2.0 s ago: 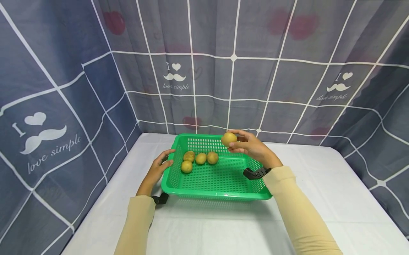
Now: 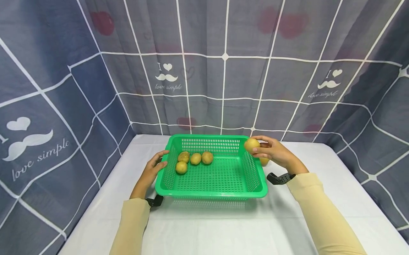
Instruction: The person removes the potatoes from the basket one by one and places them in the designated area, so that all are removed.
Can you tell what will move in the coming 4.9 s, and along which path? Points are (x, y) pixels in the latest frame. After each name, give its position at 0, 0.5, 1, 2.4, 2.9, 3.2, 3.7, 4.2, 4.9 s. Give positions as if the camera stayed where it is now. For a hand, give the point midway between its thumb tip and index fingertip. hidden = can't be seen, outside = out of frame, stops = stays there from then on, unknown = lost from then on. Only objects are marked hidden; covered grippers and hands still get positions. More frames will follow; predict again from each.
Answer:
yellow potato: (252, 146) (259, 148) (265, 151) (278, 155) (279, 158) stops
right hand: (252, 147) (258, 149) (265, 152) (279, 155) (281, 159) (280, 160) stops

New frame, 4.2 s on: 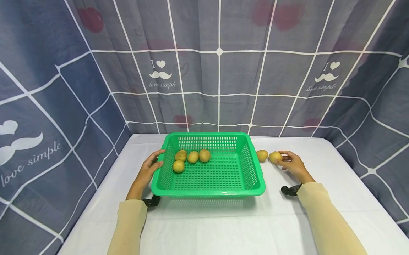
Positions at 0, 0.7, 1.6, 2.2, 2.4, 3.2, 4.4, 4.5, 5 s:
right hand: (278, 158) (278, 158) (281, 157) (281, 158) (278, 157) (266, 152) (252, 154) (250, 154) (240, 154)

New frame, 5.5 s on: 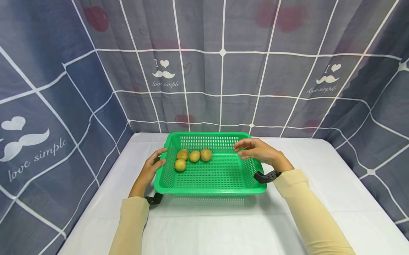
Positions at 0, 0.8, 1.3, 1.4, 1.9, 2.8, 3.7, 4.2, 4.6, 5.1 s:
right hand: (235, 152) (225, 147) (220, 146) (219, 147) (212, 148) (196, 155) (185, 156) (183, 159) (180, 163) (177, 165)

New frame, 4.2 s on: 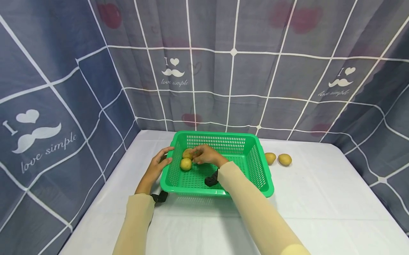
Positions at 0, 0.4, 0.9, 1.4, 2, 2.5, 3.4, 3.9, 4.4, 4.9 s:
yellow potato: (186, 164) (186, 164) (186, 164) (186, 165) (186, 166) (188, 162) (200, 151) (205, 148) (211, 147) (216, 145)
right hand: (189, 158) (186, 162) (183, 164) (183, 165) (184, 165) (185, 161) (198, 150) (204, 147) (209, 146) (214, 143)

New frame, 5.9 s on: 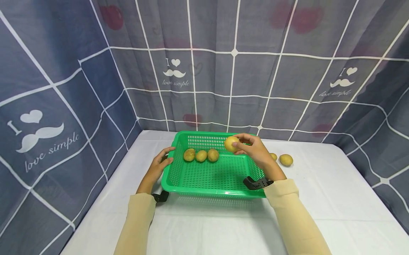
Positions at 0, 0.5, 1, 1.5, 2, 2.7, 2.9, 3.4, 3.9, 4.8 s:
yellow potato: (232, 144) (240, 144) (250, 146) (261, 146) (270, 148) (282, 153) (284, 153) (290, 154) (295, 155) (301, 159)
right hand: (231, 143) (240, 143) (250, 145) (261, 145) (271, 147) (283, 152) (287, 152) (293, 153) (299, 154) (303, 158)

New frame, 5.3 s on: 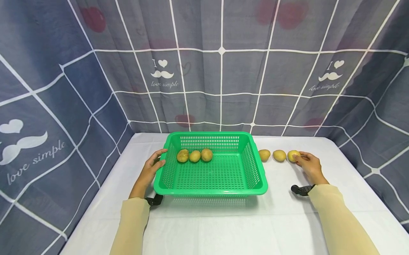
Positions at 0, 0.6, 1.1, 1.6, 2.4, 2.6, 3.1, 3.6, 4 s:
right hand: (298, 155) (296, 154) (296, 156) (297, 158) (293, 154) (289, 154) (284, 154) (276, 154) (270, 152)

